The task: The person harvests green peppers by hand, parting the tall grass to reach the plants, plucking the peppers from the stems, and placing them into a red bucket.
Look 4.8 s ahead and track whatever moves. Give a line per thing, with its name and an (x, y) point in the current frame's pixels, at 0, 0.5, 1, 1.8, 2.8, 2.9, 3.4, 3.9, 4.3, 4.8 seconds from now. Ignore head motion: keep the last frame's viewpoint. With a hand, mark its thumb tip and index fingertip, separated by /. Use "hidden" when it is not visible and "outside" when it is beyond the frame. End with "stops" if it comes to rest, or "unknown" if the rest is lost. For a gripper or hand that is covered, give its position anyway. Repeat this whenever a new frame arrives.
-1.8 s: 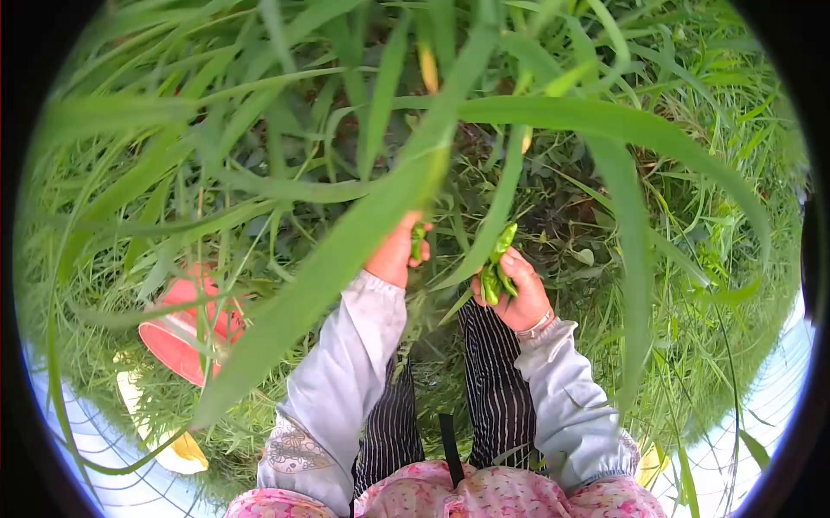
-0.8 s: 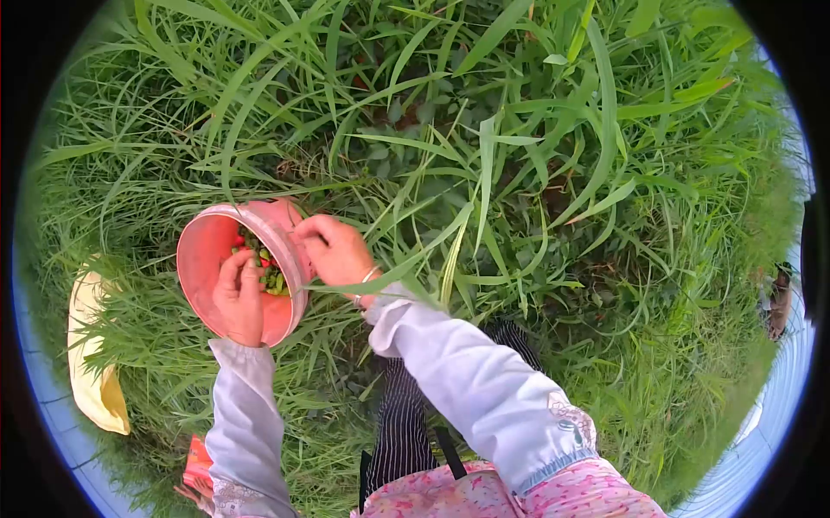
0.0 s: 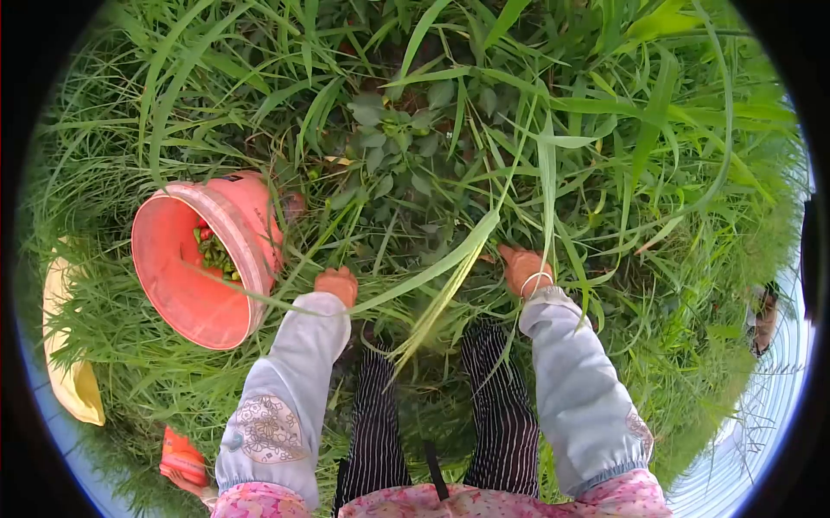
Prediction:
leafy pepper plant branch: (396, 145) (396, 145) (425, 154) (528, 213) (547, 225) (547, 228) (526, 248) (511, 235) stops
left hand: (347, 292)/(347, 283) (376, 213)/(390, 172) (424, 194)/(427, 182) (464, 189)/(477, 177) (547, 169)/(547, 163) (536, 169)/(536, 169) (491, 187)/(487, 197) (429, 163)/(421, 163) (363, 282)/(360, 280) (353, 257)/(357, 247)
right hand: (509, 269)/(501, 247) (499, 266)/(496, 240) (445, 136)/(444, 141) (566, 159)/(553, 166) (572, 161)/(565, 171) (571, 161)/(563, 172) (542, 182)/(534, 194) (536, 180)/(529, 193) (537, 194)/(528, 195) (534, 190)/(527, 195)

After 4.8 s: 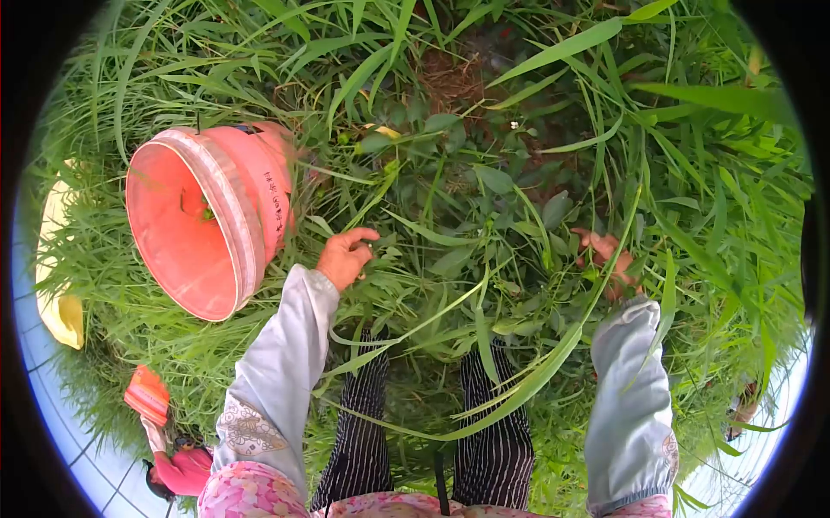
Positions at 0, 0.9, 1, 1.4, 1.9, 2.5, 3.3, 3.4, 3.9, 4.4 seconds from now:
leafy pepper plant branch: (547, 265) (503, 201) stops
left hand: (369, 249)/(376, 238) (442, 263)/(421, 238) (443, 265)/(421, 243) (397, 258)/(405, 239) (400, 256)/(413, 230) (408, 287)/(402, 275) (374, 254)/(367, 250) (380, 256)/(376, 251) (336, 294)/(331, 293) (413, 203)/(414, 190)
right hand: (591, 234)/(580, 235) (438, 250)/(419, 222) (430, 246)/(413, 222) (433, 244)/(428, 233) (443, 256)/(426, 228) (451, 256)/(430, 238) (442, 256)/(434, 239) stops

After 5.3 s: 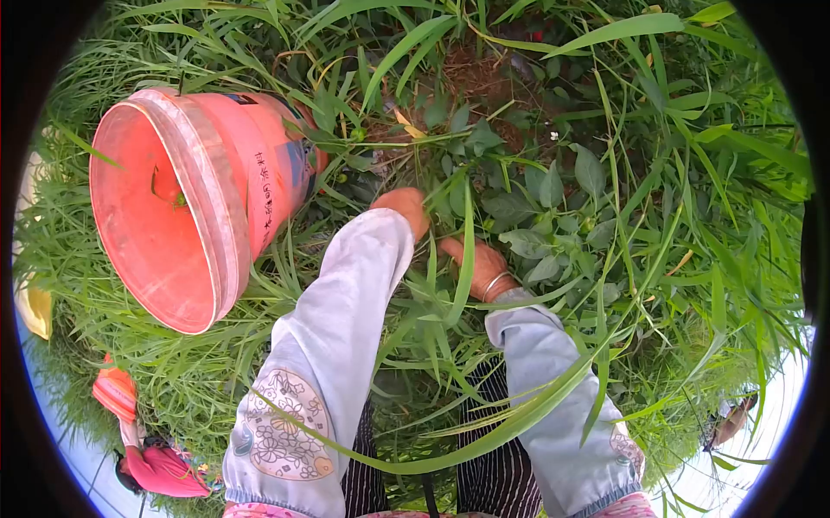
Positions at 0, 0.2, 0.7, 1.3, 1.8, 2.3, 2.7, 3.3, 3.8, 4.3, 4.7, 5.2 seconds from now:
bunch of green peppers: hidden hidden (323, 221) (343, 469) outside hidden hidden hidden hidden hidden hidden hidden
left hand: (419, 217)/(417, 209) (415, 208)/(407, 202) (335, 175)/(344, 167) (395, 480)/(392, 446) outside (146, 273)/(147, 244) (585, 477)/(573, 471) (680, 344)/(683, 342) (693, 222)/(698, 224) (651, 376)/(656, 376) (583, 415)/(591, 405) (581, 417)/(585, 409)
right hand: (455, 266)/(443, 250) (441, 262)/(429, 240) (473, 270)/(456, 225) (382, 503)/(398, 451) (443, 464)/(437, 453) (472, 482)/(479, 447) (628, 377)/(626, 369) (598, 420)/(612, 413) (567, 429)/(586, 421) (586, 430)/(607, 421) (610, 443)/(613, 435) (599, 408)/(602, 403)

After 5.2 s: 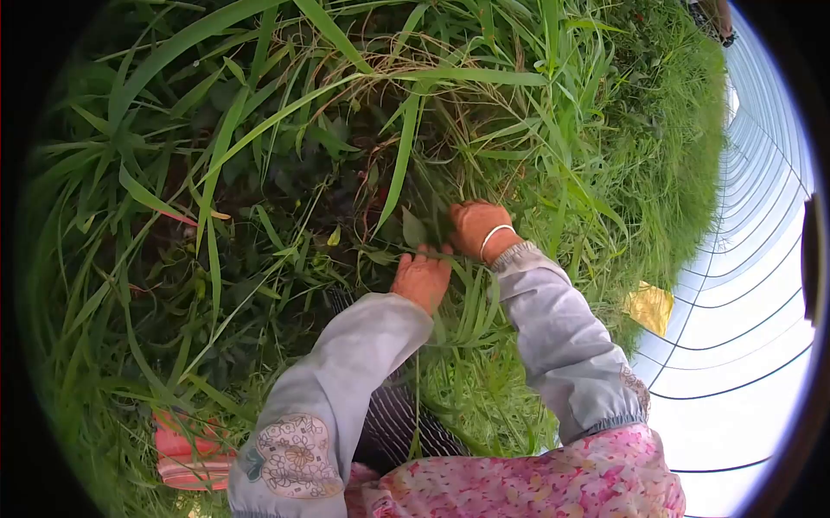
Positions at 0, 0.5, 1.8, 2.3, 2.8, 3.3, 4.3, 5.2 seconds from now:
bunch of green peppers: hidden (476, 255) hidden (483, 257) (280, 291) (286, 185) (249, 202) (281, 250)
left hand: (437, 274)/(442, 249) (422, 300)/(431, 281) (419, 316)/(423, 305) (419, 308)/(422, 294) (290, 119)/(310, 100) (127, 177)/(131, 162) (187, 132)/(193, 102) (257, 208)/(265, 204)
right hand: (455, 231)/(457, 216) (467, 268)/(467, 252) (441, 266)/(444, 254) (483, 246)/(465, 239) (281, 283)/(265, 258) (269, 183)/(266, 178) (228, 215)/(232, 200) (270, 270)/(279, 255)

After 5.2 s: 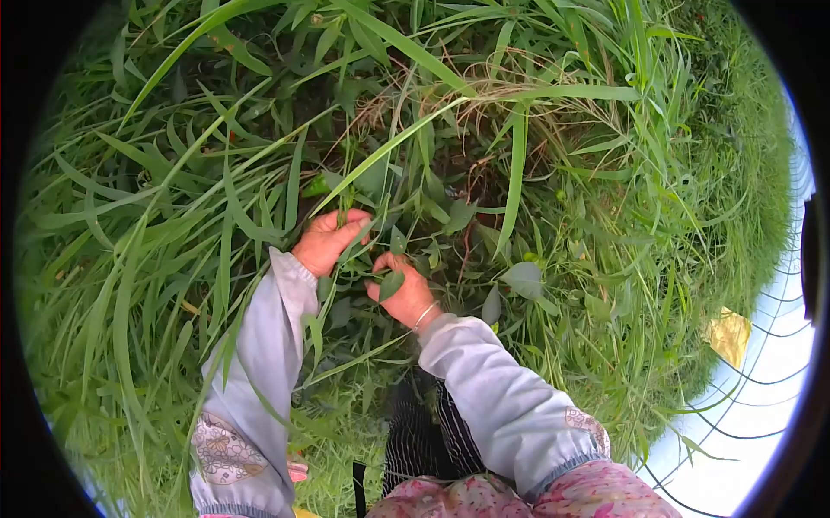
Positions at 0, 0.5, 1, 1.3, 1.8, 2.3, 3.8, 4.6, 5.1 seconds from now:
bunch of green peppers: (383, 264) (400, 291) (515, 255) (398, 293) (452, 346) (454, 255) (507, 350) (444, 294) (295, 349)
left hand: (360, 222)/(368, 219) (341, 237)/(350, 232) (385, 281)/(388, 268) (397, 293)/(397, 280) (411, 310)/(417, 299) (411, 318)/(418, 301) (417, 314)/(423, 291) (268, 317)/(258, 284) (340, 360)/(337, 335)
right hand: (370, 284)/(380, 270) (385, 305)/(385, 286) (485, 253)/(487, 238) (405, 302)/(398, 271) (440, 364)/(439, 345) (434, 275)/(444, 240) (526, 369)/(506, 342) (430, 311)/(431, 297) (287, 369)/(282, 351)

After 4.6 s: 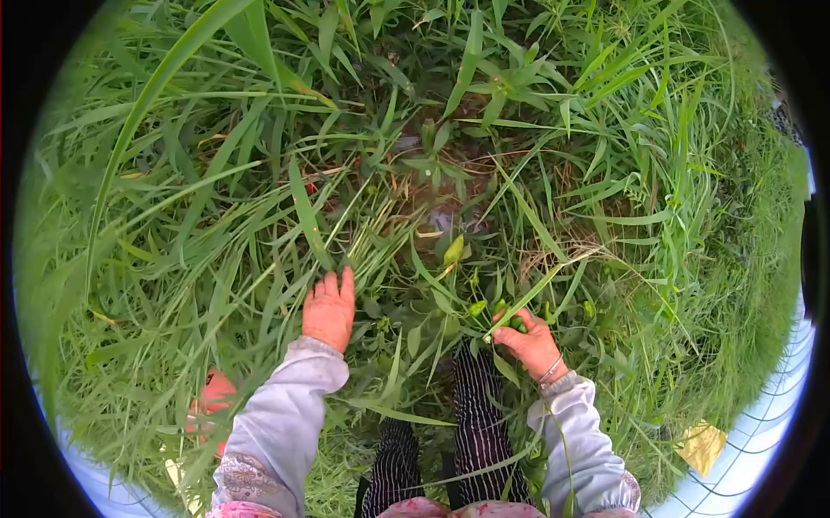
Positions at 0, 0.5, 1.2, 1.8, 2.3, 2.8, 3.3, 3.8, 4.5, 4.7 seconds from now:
bunch of green peppers: (510, 321) (389, 326) (429, 310) (409, 308) (412, 310) (404, 319) (402, 324) (377, 331) stops
small handful of green peppers: hidden hidden hidden hidden hidden (305, 295) hidden hidden hidden (333, 366)
left hand: (338, 300)/(344, 268) (382, 362)/(387, 339) (398, 346)/(392, 312) (356, 315)/(365, 306) (343, 260)/(344, 248) (318, 295)/(313, 277) (306, 327)/(303, 305) (324, 344)/(329, 327) (346, 329)/(340, 334) (329, 349)/(341, 366)
right hand: (496, 331)/(498, 321) (374, 342)/(374, 325) (417, 317)/(419, 307) (394, 316)/(396, 307) (395, 318)/(398, 304) (389, 326)/(392, 316) (385, 329)/(389, 319) (367, 343)/(375, 326) (365, 342)/(374, 324) (362, 340)/(371, 322)

